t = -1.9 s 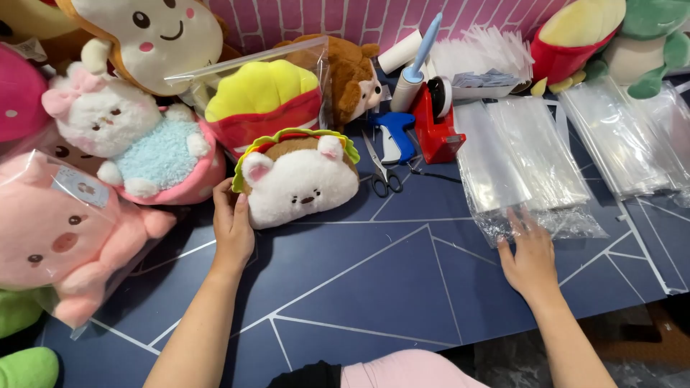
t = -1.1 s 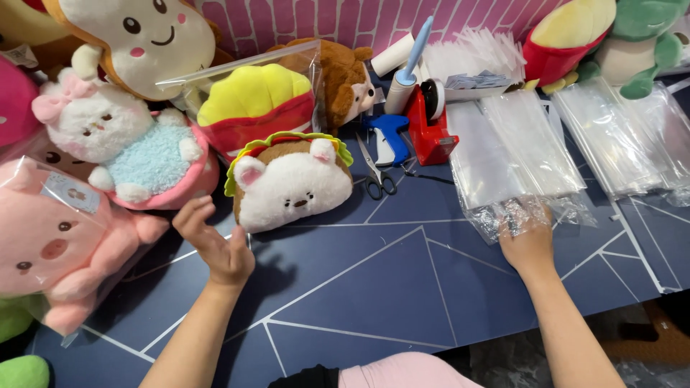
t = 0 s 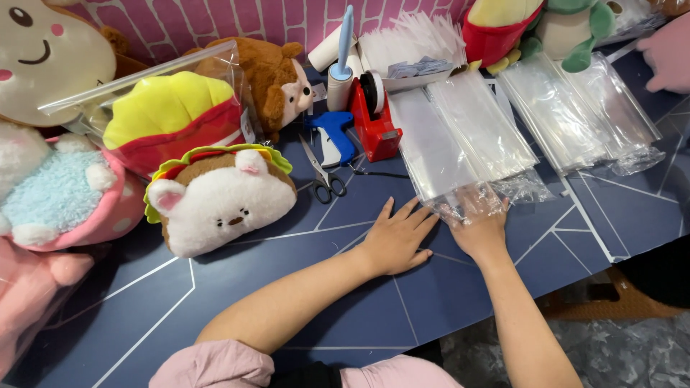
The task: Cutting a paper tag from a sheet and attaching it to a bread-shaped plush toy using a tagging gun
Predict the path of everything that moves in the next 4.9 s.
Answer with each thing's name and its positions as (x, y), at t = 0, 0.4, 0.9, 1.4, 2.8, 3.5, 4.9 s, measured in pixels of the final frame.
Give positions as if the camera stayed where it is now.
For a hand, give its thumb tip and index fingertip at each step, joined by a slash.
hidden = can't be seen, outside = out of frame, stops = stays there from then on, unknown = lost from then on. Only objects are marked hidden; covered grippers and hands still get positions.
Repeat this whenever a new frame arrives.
printed sheet of dog tags: hidden hidden hidden hidden (459, 172) (403, 240) (318, 276)
narrow pack of clear plastic bags: (434, 154) (434, 157) (434, 154) (448, 149) (433, 154) stops
wide pack of clear plastic bags: (487, 135) (486, 138) (486, 138) (488, 135) (488, 134) (488, 135) (466, 145)
long white paper strip: hidden hidden hidden hidden (441, 239) (392, 317) (312, 343)
thin white paper strip: hidden (432, 230) (432, 230) (432, 230) (455, 229) (403, 295) (339, 333)
left hand: (426, 251)/(433, 217) (428, 241)/(433, 207) (439, 230)/(443, 199) (444, 215)/(456, 172) (442, 256)/(452, 211) (395, 316)/(401, 273) (284, 348)/(286, 303)
right hand: (439, 208)/(458, 197) (441, 245)/(453, 229) (459, 222)/(459, 206) (464, 208)/(482, 185) (462, 214)/(491, 177) (460, 210)/(485, 183) (412, 280)/(417, 253)

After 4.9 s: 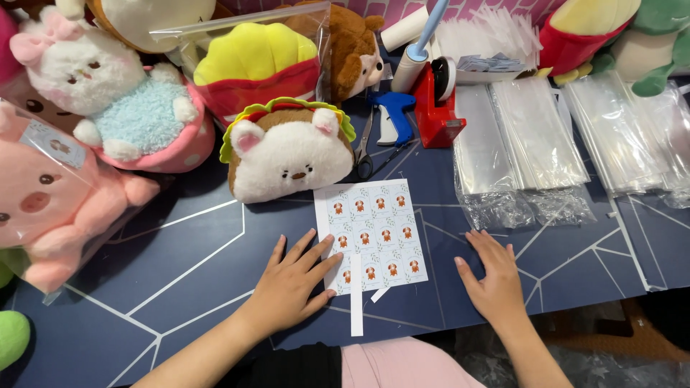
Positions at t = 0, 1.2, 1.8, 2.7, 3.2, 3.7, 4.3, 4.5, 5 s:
printed sheet of dog tags: (372, 237) (362, 239) (362, 239) (321, 251) (317, 263) (300, 243) (349, 281) (318, 214) (280, 85)
black-handled scissors: (363, 151) (363, 151) (363, 151) (363, 151) (366, 142) (375, 165) (416, 146) (426, 135) (397, 194)
long white paper strip: (357, 295) (458, 229) (457, 234) hidden hidden hidden hidden hidden hidden
thin white paper strip: (381, 293) (409, 257) (441, 239) hidden hidden hidden hidden hidden hidden
left hand: (329, 294)/(338, 255) (325, 293)/(328, 253) (323, 294)/(327, 250) (283, 263)/(272, 228) (281, 272)/(264, 215) (257, 250)/(249, 227) (289, 285)/(300, 264) (250, 225)/(256, 202) (240, 124)/(199, 95)
right hand: (457, 261)/(467, 237) (428, 263)/(420, 247) (421, 279)/(429, 246) (409, 229)/(409, 217) (355, 161)/(373, 169) (380, 180)/(384, 187) (420, 163)/(416, 161) (418, 165)/(421, 158) (378, 229)/(372, 188)

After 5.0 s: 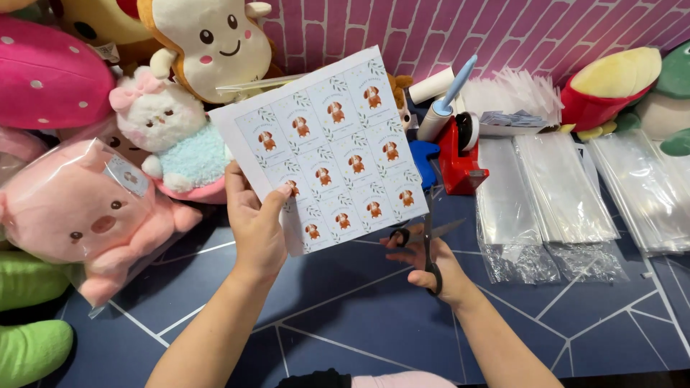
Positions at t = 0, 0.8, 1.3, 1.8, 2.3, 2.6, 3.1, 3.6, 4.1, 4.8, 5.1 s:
printed sheet of dog tags: (327, 151) (341, 172) (342, 174) (341, 175) (341, 174) (340, 174) (340, 174) (340, 175) (340, 175) (354, 186) (354, 185)
black-handled scissors: (427, 239) (401, 260) (401, 261) (399, 260) (400, 259) (400, 258) (399, 258) (398, 257) (400, 257) stops
left hand: (291, 183)/(260, 159) (302, 193)/(288, 172) (302, 195)/(289, 177) (302, 198)/(288, 178) (303, 199)/(288, 179) (303, 199)/(287, 176) (302, 200)/(286, 178) (300, 200)/(285, 179) (323, 212)/(286, 179) (340, 220)/(310, 187) (342, 221)/(311, 187)
right hand: (408, 280)/(403, 239) (385, 295)/(390, 271) (385, 293)/(390, 271) (382, 291)/(390, 272) (382, 290)/(390, 276) (382, 290)/(393, 279) (383, 286)/(395, 280) stops

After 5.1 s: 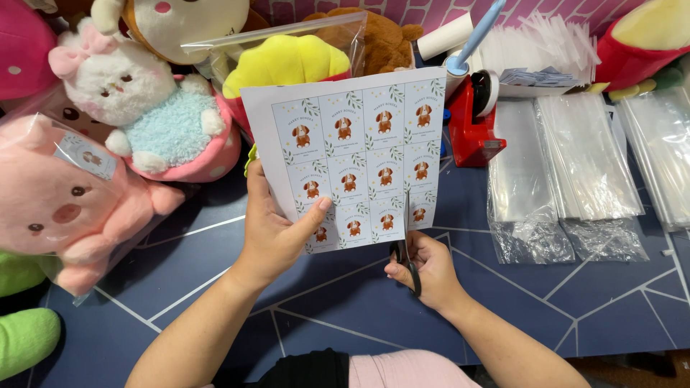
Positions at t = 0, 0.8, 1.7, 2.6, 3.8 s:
printed sheet of dog tags: (349, 160) (350, 159) (350, 163) (400, 126) (365, 154)
black-handled scissors: (406, 236) (407, 234) (406, 235) (419, 220) (408, 246)
left hand: (334, 202)/(296, 162) (333, 203)/(295, 163) (333, 204)/(295, 164) (316, 192)/(297, 153) (275, 168)/(282, 139)
right hand: (385, 265)/(397, 260) (385, 262)/(397, 264) (379, 263)/(395, 264) (390, 251)/(408, 260) (409, 291)/(416, 265)

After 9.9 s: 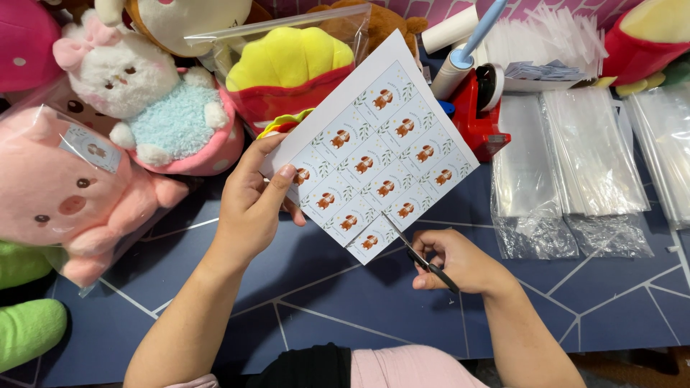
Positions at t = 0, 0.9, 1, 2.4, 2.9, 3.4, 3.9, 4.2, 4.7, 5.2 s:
printed sheet of dog tags: (375, 151) (374, 151) (373, 150) (372, 152) (372, 149) (374, 145) (400, 120) (460, 181) (645, 156) (626, 140)
black-handled scissors: (408, 242) (404, 242) (404, 242) (401, 241) (401, 239) (407, 243) (498, 213) (529, 248) (684, 216) outside
left hand: (287, 165)/(295, 136) (285, 163)/(293, 135) (285, 162)/(293, 133) (285, 161)/(293, 132) (285, 162)/(292, 133) (284, 161)/(290, 131) (334, 191)/(330, 169) (391, 238)/(393, 219) (371, 254)/(372, 232) (353, 257)/(361, 223)
right hand: (412, 287)/(424, 268) (408, 281)/(422, 266) (408, 280)/(422, 266) (405, 278)/(425, 268) (405, 276)/(426, 268) (412, 281)/(428, 265) (444, 228)/(454, 211) (460, 231)/(494, 232) (650, 207)/outside (654, 168)/(686, 171)

